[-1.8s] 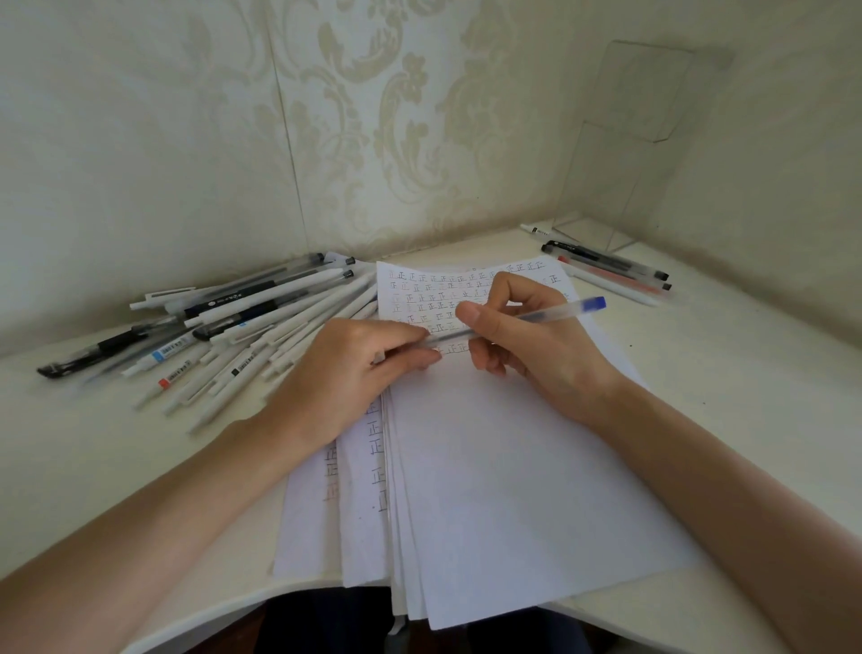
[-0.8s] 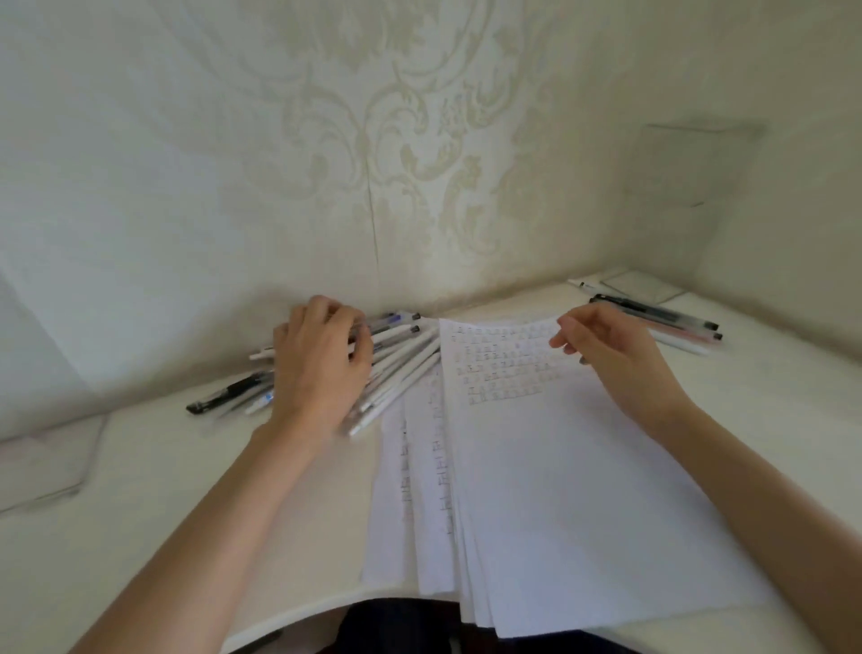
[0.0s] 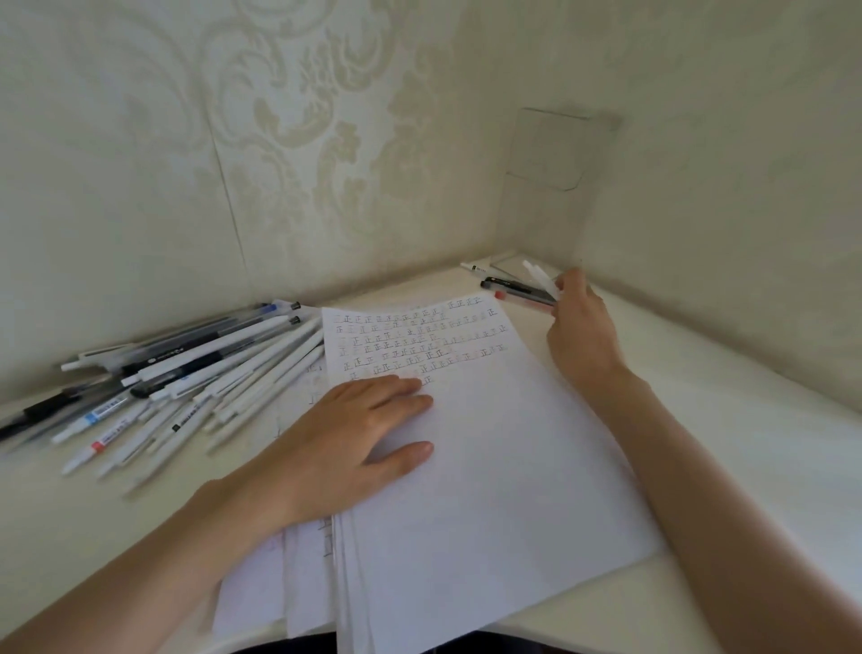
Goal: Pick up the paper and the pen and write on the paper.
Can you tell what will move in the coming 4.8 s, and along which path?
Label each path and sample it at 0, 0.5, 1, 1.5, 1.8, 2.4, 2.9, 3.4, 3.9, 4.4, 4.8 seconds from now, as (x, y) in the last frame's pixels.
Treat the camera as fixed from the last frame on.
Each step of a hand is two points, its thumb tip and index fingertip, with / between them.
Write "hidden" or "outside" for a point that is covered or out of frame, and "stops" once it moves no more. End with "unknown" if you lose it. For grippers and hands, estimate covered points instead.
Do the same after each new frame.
white pen with blue label: (550, 286) (534, 303) (499, 319) (507, 322) (503, 326) (504, 325) (465, 358) (407, 374) (674, 395) outside hidden
left hand: (430, 450)/(440, 388) (430, 451)/(439, 394) (427, 447)/(451, 419) (426, 449)/(450, 416) (426, 450)/(450, 416) (425, 450)/(451, 413) (391, 385)/(380, 394) (427, 450)/(427, 404) (584, 562)/(578, 467) outside/(732, 559) (689, 575)/(668, 474)
right hand: (575, 320)/(558, 293) (469, 290)/(513, 322) (442, 294)/(446, 325) (455, 344)/(479, 345) (454, 345)/(474, 347) (454, 346)/(473, 351) (452, 340)/(435, 319) (412, 346)/(395, 322) (674, 352)/(680, 321) outside (806, 571)/(785, 572)

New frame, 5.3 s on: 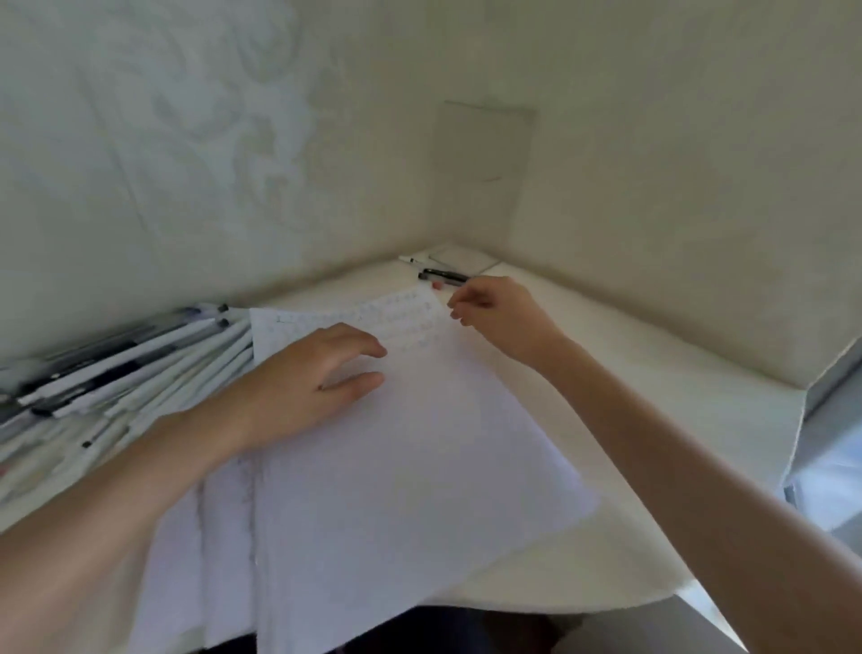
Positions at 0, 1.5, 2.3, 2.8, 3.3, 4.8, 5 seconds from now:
translucent pen with red end: (444, 287) (396, 300) (436, 295) (422, 311) (424, 311) (496, 288) (496, 292)
left hand: (394, 372)/(389, 353) (346, 333)/(341, 326) (362, 349)/(329, 334) (370, 390)/(395, 378) (369, 391)/(398, 372) (437, 364)/(382, 345) (411, 360)/(388, 344)
right hand: (460, 306)/(448, 308) (381, 306)/(378, 307) (403, 293)/(385, 304) (380, 341)/(398, 343) (383, 339)/(400, 339) (466, 272)/(461, 311) (462, 277)/(452, 305)

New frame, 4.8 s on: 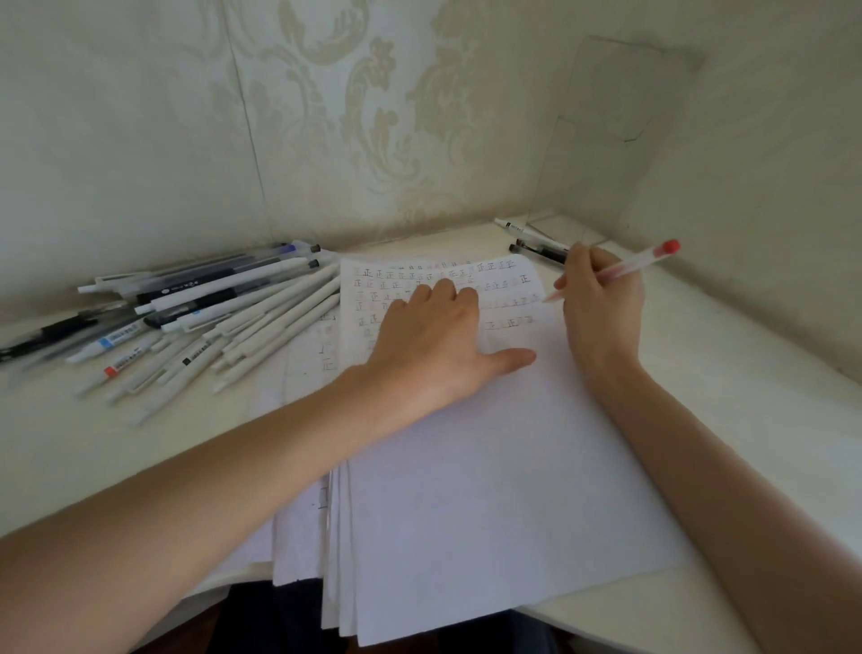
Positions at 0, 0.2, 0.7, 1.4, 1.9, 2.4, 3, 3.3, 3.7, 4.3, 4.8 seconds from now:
translucent pen with red end: (610, 272) (612, 276) (554, 287) (556, 285) outside outside hidden hidden hidden hidden hidden
translucent pen with black end: (591, 274) (591, 274) (591, 274) (591, 274) (591, 274) (591, 274) (591, 274) (591, 274) (572, 263) (571, 274) (471, 270)
white paper sheets with handwriting: (478, 434) (481, 432) (469, 408) stops
left hand: (530, 347)/(470, 315) (499, 337)/(476, 315) (466, 327)/(473, 292) (493, 332)/(481, 342) (854, 538)/(788, 540) outside (740, 555)/(680, 509) (525, 405)/(521, 394) (497, 406)/(512, 393) (494, 389)/(505, 394) (425, 283)/(402, 248)
right hand: (581, 248)/(565, 293) (574, 253)/(557, 285) (512, 257)/(506, 299) (504, 285)/(509, 312) (844, 487)/outside outside outside/(859, 506) (621, 301)/(612, 315) (586, 280)/(595, 268) (585, 275)/(588, 272) (491, 278)/(496, 267)

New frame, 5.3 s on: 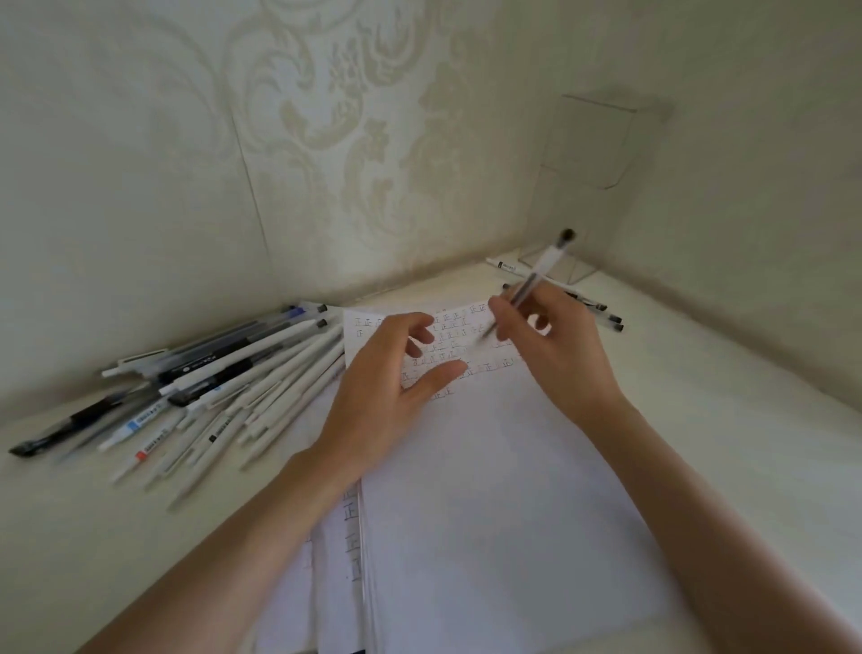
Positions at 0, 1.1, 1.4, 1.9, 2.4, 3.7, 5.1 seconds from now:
translucent pen with black end: (525, 287) (497, 330) (551, 326) (505, 349) (507, 350) (519, 350) (554, 377)
left hand: (463, 362)/(438, 319) (471, 370)/(444, 356) (488, 409)/(450, 367) (458, 416)/(435, 357) (450, 403)/(434, 355) (445, 381)/(431, 370) (495, 412)/(480, 408)
right hand: (490, 299)/(497, 322) (463, 331)/(458, 348) (484, 327)/(507, 339) (457, 358)/(479, 368) (460, 360)/(481, 366) (457, 334)/(486, 356) (526, 328)/(556, 366)

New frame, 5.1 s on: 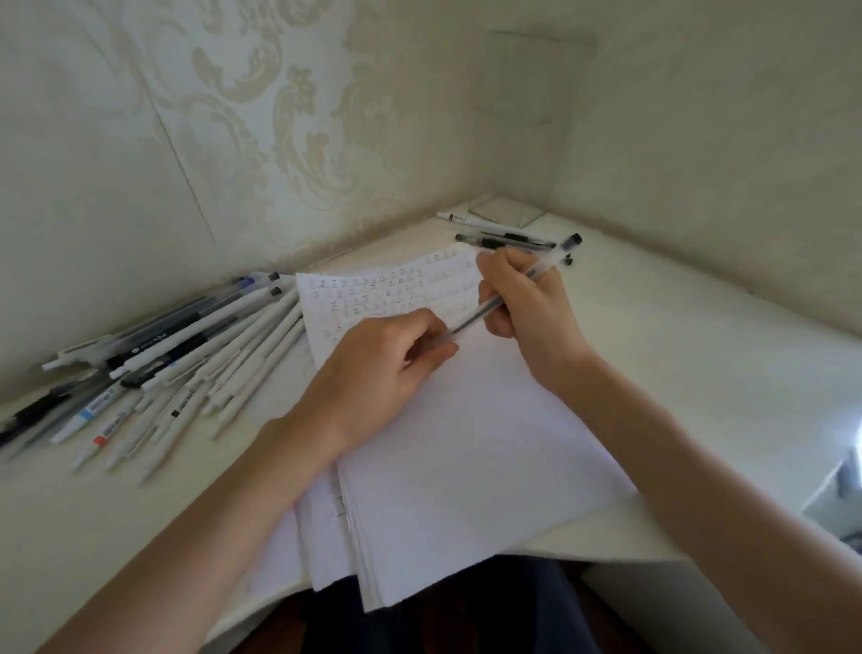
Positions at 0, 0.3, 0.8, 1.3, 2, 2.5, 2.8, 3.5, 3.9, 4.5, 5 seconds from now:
translucent pen with black end: (505, 294) outside outside hidden hidden hidden hidden hidden hidden hidden hidden
clear pen with black grip and cap: (512, 249) (512, 249) (512, 249) (512, 249) (518, 265) (426, 304) (458, 281) (504, 257) (470, 269) stops
left hand: (457, 344)/(444, 345) (760, 490)/(743, 432) (746, 616)/(769, 539) (588, 406)/(587, 360) (450, 358)/(450, 337) (398, 311)/(379, 317) (420, 316)/(418, 314) (442, 346)/(404, 311) (436, 339)/(404, 311) (430, 350)/(400, 310) (422, 354)/(393, 312)
right hand: (478, 262)/(510, 291) outside/(847, 434) outside (712, 368)/(694, 379) (522, 258)/(528, 258) (440, 301)/(435, 299) (421, 300)/(427, 299) (436, 269)/(449, 290) (425, 303)/(444, 303) stops

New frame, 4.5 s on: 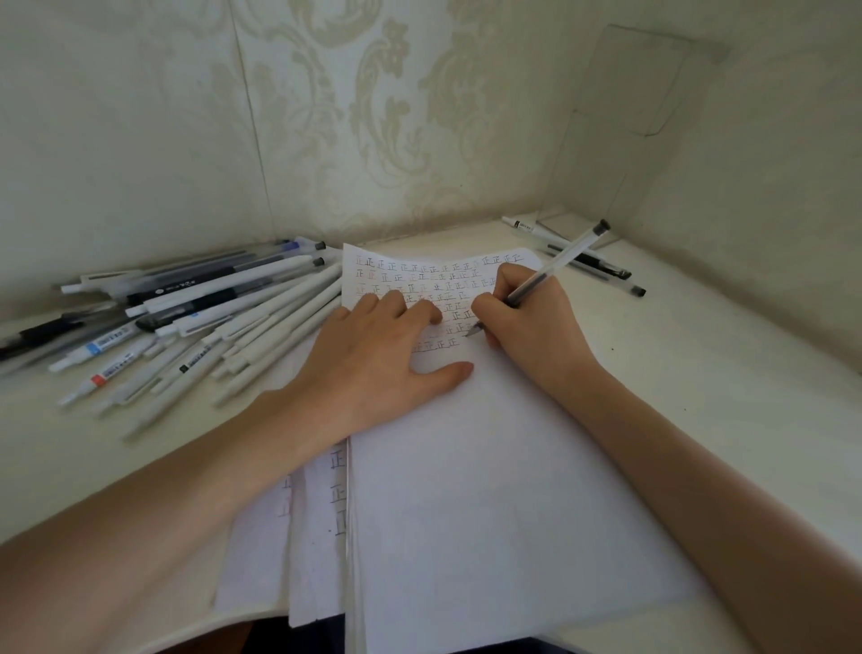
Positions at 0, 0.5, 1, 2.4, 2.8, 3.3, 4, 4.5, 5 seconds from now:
clear pen with black grip and cap: (537, 278) (542, 277) (543, 274) (523, 289) (266, 251) (298, 247) stops
translucent gray pen with black end: (597, 274) (597, 274) (597, 274) (597, 274) (597, 274) (595, 279) (465, 303) (499, 295) (503, 301)
left hand: (474, 361)/(446, 309) (465, 363)/(438, 310) (399, 332)/(409, 312) (443, 322)/(437, 309) (246, 261)/(230, 255) (481, 396)/(496, 350) (423, 314)/(399, 324) (454, 320)/(440, 322) (468, 324)/(432, 328)
right hand: (482, 305)/(495, 311) (483, 304)/(499, 311) (490, 298)/(508, 309) (467, 253)/(460, 294) (521, 245)/(510, 275) (601, 285)/(604, 273) (483, 300)/(478, 297) (470, 290)/(486, 301) (474, 289)/(471, 308)

